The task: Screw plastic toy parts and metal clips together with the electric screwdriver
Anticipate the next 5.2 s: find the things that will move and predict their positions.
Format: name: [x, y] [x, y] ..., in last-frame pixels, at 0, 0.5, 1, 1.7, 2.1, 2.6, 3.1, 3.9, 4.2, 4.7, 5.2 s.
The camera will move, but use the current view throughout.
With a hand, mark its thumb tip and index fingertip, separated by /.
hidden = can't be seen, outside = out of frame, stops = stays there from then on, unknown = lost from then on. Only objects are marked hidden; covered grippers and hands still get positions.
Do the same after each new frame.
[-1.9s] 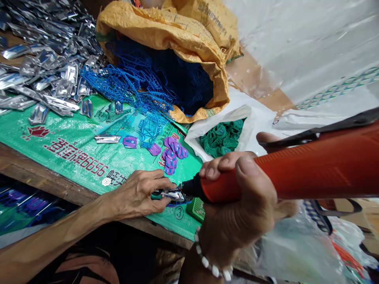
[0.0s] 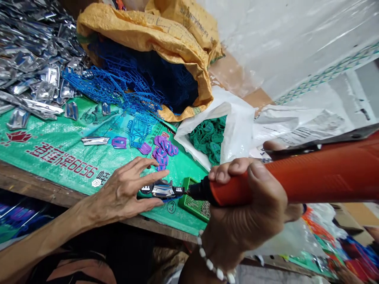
orange electric screwdriver: [299, 175] [314, 178] [297, 169] [291, 166] [276, 163] [271, 163] [270, 162] [265, 162] [263, 162] [274, 155] [260, 156]
toy car with chrome trim: [161, 191] [161, 192] [156, 192] [161, 191] [160, 190] [161, 190] [161, 190] [161, 190] [161, 190] [162, 190] [151, 177]
left hand: [159, 194]/[170, 174] [166, 197]/[169, 193] [156, 190]/[155, 195] [157, 194]/[164, 182] [156, 187]/[161, 188] [157, 188]/[160, 189] [156, 188]/[159, 190] [156, 188]/[159, 189] [157, 188]/[160, 190] [156, 188]/[162, 183] [135, 171]/[137, 166]
right hand: [248, 162]/[271, 149] [281, 159]/[268, 167] [257, 152]/[235, 168] [237, 153]/[252, 147] [219, 149]/[247, 133] [217, 148]/[235, 133] [212, 147]/[239, 127] [208, 145]/[230, 132] [203, 146]/[230, 135] [207, 143]/[236, 130] [226, 166]/[239, 153]

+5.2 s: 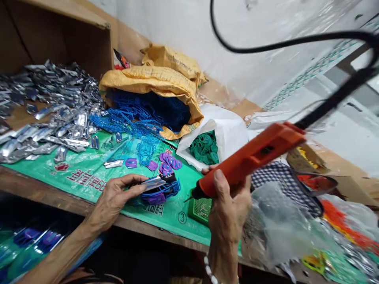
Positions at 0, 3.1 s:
orange electric screwdriver: [249, 159] [242, 131]
left hand: [146, 185]/[147, 181] [105, 208]/[91, 220]
right hand: [216, 170]/[227, 159] [170, 197]/[166, 193]

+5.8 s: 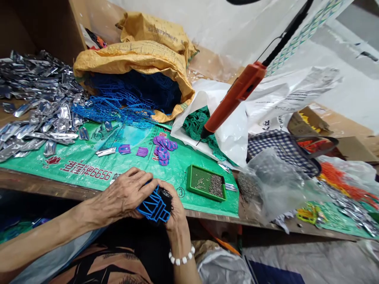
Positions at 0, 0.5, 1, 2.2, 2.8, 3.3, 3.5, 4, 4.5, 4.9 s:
black toy car chassis: [156, 204] [155, 190] [158, 189] [167, 192] [163, 193] [154, 187] stops
blue plastic toy car frame: [153, 206] [153, 187] [156, 186] [163, 188] [158, 193] [143, 184] [141, 183] stops
purple plastic toy panel: hidden hidden hidden [167, 155] [160, 174] [153, 182] [147, 183] [147, 184] stops
left hand: [146, 201]/[159, 184] [143, 190]/[148, 184] [155, 201]/[158, 175] [163, 203]/[163, 183] [160, 197]/[165, 177] [153, 198]/[157, 168] [153, 198]/[154, 162] [154, 200]/[155, 164] [155, 202]/[155, 168] [156, 201]/[156, 169]
right hand: [161, 176]/[159, 180] [163, 182]/[164, 175] [163, 178]/[165, 174] [163, 159]/[165, 157] [157, 182]/[165, 173] [154, 191]/[154, 178] [149, 191]/[142, 175] [149, 192]/[145, 179] [153, 191]/[144, 180] [153, 191]/[145, 181]

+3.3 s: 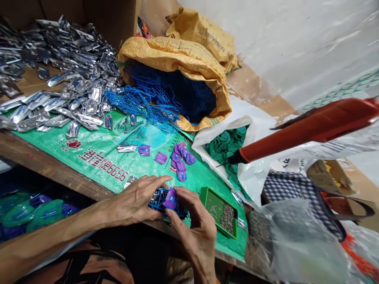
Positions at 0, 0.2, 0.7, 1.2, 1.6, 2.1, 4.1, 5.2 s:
blue plastic toy car frame: [161, 200] [161, 200] [161, 201] [159, 202] [159, 203] [159, 203] [169, 206] [171, 204]
purple plastic toy panel: [171, 199] [165, 200] [164, 201] [164, 202] [164, 202] [163, 202] hidden hidden
left hand: [160, 212]/[173, 181] [161, 211]/[173, 173] [162, 214]/[173, 176] [161, 217]/[173, 180] [164, 217]/[173, 182] [164, 214]/[174, 182] [158, 212]/[176, 194] [165, 209]/[195, 184]
right hand: [168, 209]/[174, 195] [164, 208]/[163, 191] [164, 209]/[165, 194] [167, 209]/[163, 195] [166, 208]/[162, 196] [164, 209]/[161, 203] [211, 155]/[213, 152] [199, 210]/[189, 213]

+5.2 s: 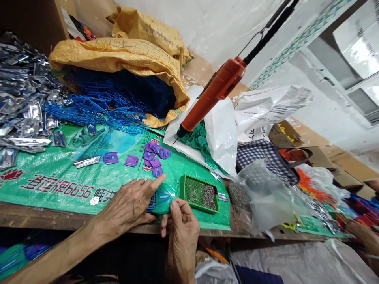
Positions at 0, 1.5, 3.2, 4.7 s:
orange electric screwdriver: [212, 95] [212, 95] [212, 95] [267, 154]
black toy car chassis: [151, 204] [156, 211] [151, 224] [158, 205]
blue plastic toy car frame: [150, 203] [153, 209] [136, 237] [156, 203]
green plastic toy hood: [164, 199] [165, 210] [167, 200] [169, 206]
left hand: [149, 210]/[166, 176] [156, 220]/[166, 183] [161, 212]/[167, 200] [155, 205]/[177, 195]
right hand: [174, 198]/[170, 205] [163, 208]/[169, 222] [185, 203]/[180, 193] [226, 155]/[233, 150]

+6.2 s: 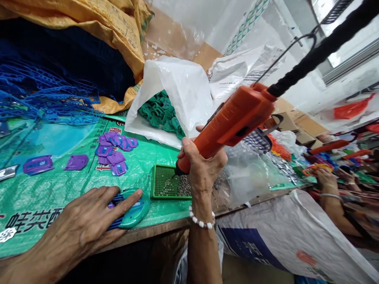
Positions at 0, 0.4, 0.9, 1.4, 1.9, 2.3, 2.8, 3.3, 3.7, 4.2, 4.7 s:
orange electric screwdriver: [226, 126] [226, 123] [231, 120] [228, 125] [261, 115] [241, 135] [230, 133] [231, 162] [245, 145] [247, 128] [270, 132]
black toy car chassis: [121, 211] [122, 211] [122, 210] [122, 211] [127, 209] stops
blue plastic toy car frame: [117, 210] [118, 210] [118, 209] [118, 210] [123, 207] [125, 202] [125, 203] [128, 202] [127, 202] stops
green plastic toy hood: [135, 207] [135, 208] [135, 207] [135, 208] [139, 206] stops
left hand: [119, 211]/[139, 194] [119, 210]/[139, 195] [120, 212]/[140, 194] [120, 213]/[139, 194] [120, 214]/[142, 192] [125, 215]/[143, 192] [125, 217]/[143, 192] [129, 220]/[145, 191] [125, 217]/[145, 192] [124, 213]/[142, 203] [120, 211]/[144, 204]
right hand: [183, 136]/[198, 130] [183, 134]/[199, 127] [186, 132]/[201, 126] [184, 135]/[200, 127] [198, 126]/[213, 118] [181, 147]/[196, 124] [165, 148]/[180, 134] [157, 166]/[181, 149] [159, 159]/[184, 145] [163, 153]/[173, 151] [181, 143]/[195, 125]

